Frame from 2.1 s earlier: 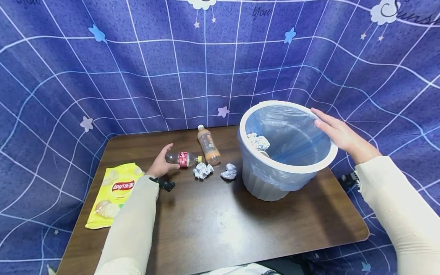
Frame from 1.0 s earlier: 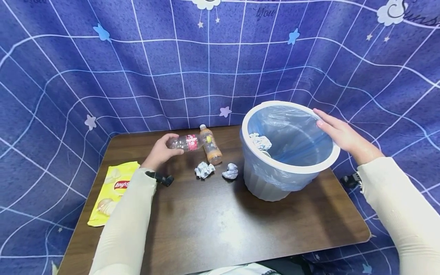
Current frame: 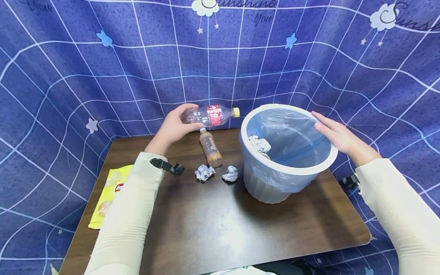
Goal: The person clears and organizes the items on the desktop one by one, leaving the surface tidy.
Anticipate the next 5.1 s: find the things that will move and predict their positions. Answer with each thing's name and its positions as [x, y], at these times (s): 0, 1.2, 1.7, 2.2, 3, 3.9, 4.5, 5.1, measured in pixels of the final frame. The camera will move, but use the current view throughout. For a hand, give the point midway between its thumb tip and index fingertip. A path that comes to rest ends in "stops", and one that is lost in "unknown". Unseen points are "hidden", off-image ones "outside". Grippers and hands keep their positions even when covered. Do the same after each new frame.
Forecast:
clear bottle with red label and yellow cap: [210, 116] [268, 144] [281, 156] stops
orange drink bottle with white cap: [210, 148] [210, 148] [210, 148] [210, 148] [211, 147] [209, 144] [213, 138] [216, 123]
left hand: [196, 116] [249, 125] [226, 119] [206, 132] [208, 150] [209, 150] [206, 146] [207, 129]

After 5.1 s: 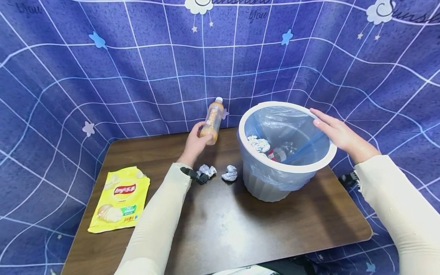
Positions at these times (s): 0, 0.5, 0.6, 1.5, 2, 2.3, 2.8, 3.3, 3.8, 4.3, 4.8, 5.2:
orange drink bottle with white cap: [212, 122] [219, 106] [222, 102] [264, 108] [271, 113] [272, 115] [274, 150] stops
crumpled paper ball: [207, 171] [207, 171] [207, 171] [207, 171] [207, 171] [207, 171] [207, 171] [207, 171] [207, 171] [204, 171] [203, 166] [205, 142]
left hand: [205, 129] [208, 115] [209, 112] [241, 115] [255, 120] [256, 118] [240, 112] [207, 128] [201, 155] [201, 169] [199, 166] [200, 142]

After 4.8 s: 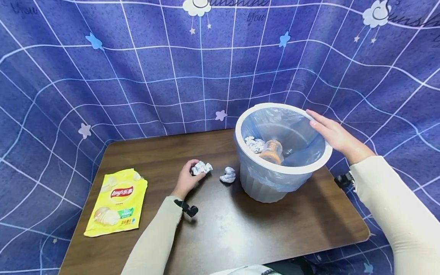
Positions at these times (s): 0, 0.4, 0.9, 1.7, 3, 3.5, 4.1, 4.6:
crumpled paper ball: [201, 168] [203, 143] [219, 115] [257, 143] stops
crumpled paper ball: [228, 175] [228, 175] [228, 175] [228, 175] [229, 173] [226, 174] [219, 154] [220, 122]
left hand: [197, 167] [198, 143] [212, 113] [227, 107] [226, 171] [223, 171] [215, 149] [215, 116]

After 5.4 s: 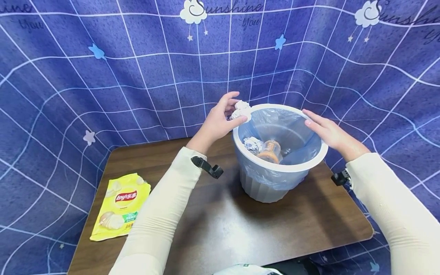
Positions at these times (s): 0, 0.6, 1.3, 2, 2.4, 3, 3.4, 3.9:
crumpled paper ball: [241, 112] [258, 142] stops
yellow Lay's chip bag: [121, 205] [121, 205] [121, 205] [118, 203] [122, 204] [138, 187] [145, 158] [161, 114]
left hand: [237, 104] [188, 121] [119, 180] [102, 207] [105, 209] [116, 189] [123, 162] [134, 121]

